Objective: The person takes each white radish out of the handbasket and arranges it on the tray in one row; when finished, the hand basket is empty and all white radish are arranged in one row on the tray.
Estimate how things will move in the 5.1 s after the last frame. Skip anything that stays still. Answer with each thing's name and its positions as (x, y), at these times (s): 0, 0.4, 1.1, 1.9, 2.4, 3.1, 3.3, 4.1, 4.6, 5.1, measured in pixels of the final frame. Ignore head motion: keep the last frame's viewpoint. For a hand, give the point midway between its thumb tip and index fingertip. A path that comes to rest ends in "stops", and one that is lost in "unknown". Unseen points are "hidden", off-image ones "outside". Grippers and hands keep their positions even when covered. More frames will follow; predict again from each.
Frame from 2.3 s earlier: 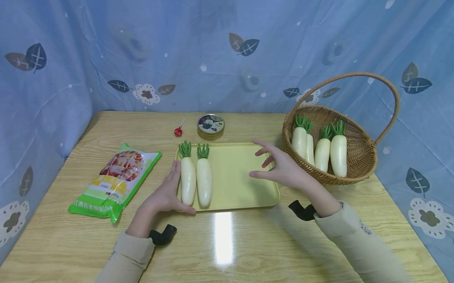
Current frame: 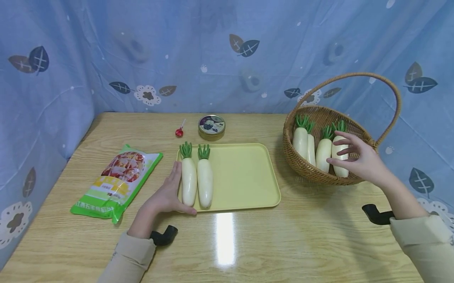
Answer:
white radish with green top: (340, 153) (340, 153) (340, 153) (340, 153) (340, 152) (340, 152) (340, 152) (344, 149) (344, 143) (341, 143)
right hand: (335, 145) (341, 144) (344, 141) (343, 140) (340, 142) (341, 144) (341, 144) (345, 139) (346, 131) (342, 130)

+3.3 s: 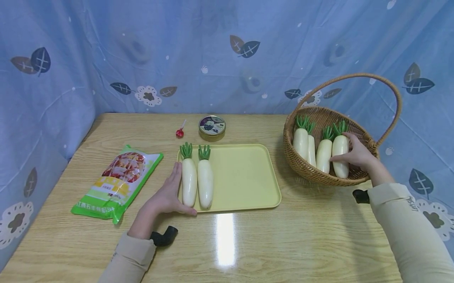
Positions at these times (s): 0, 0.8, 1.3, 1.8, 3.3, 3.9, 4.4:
white radish with green top: (340, 153) (344, 149) (344, 144) (341, 144) (302, 163) (280, 166) (265, 170)
right hand: (341, 145) (345, 139) (346, 132) (343, 131) (301, 149) (277, 154) (262, 160)

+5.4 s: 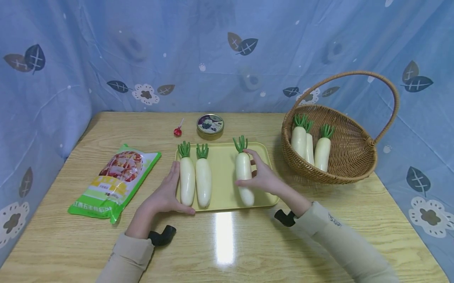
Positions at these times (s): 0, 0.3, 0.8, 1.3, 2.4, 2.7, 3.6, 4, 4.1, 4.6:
white radish with green top: (244, 175) (239, 176) (231, 178) (225, 178) (219, 177) stops
right hand: (240, 166) (235, 168) (227, 170) (220, 171) (214, 168) (214, 168) (217, 168) (221, 166) (222, 166) (229, 163)

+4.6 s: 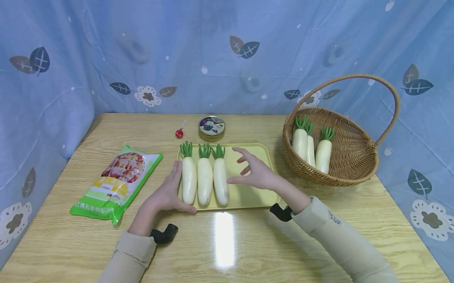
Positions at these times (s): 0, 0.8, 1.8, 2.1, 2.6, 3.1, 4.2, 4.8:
right hand: (231, 164) (251, 156) (287, 145) (296, 144) (306, 144) (316, 144) (329, 145) (326, 147)

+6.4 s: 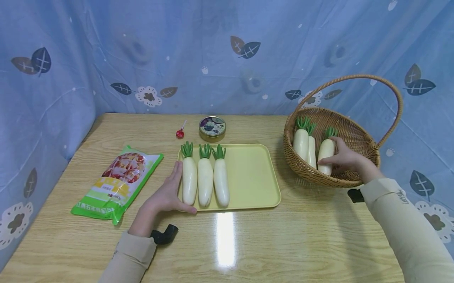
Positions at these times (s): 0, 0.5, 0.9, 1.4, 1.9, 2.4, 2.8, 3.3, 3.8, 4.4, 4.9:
white radish with green top: (326, 154) (329, 151) (331, 146) (333, 142) (328, 143) (320, 150) (314, 155) (303, 161) (285, 166) (269, 172) (258, 176)
right hand: (329, 149) (332, 143) (335, 138) (338, 131) (333, 133) (324, 140) (318, 145) (305, 151) (285, 158) (269, 165) (258, 168)

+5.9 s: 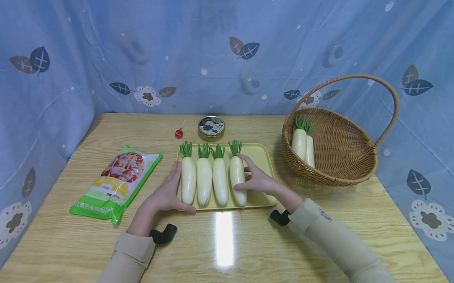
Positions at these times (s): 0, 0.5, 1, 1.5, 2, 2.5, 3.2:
right hand: (236, 170) (232, 170) (230, 171) (229, 170) (232, 169) (238, 163) (249, 158)

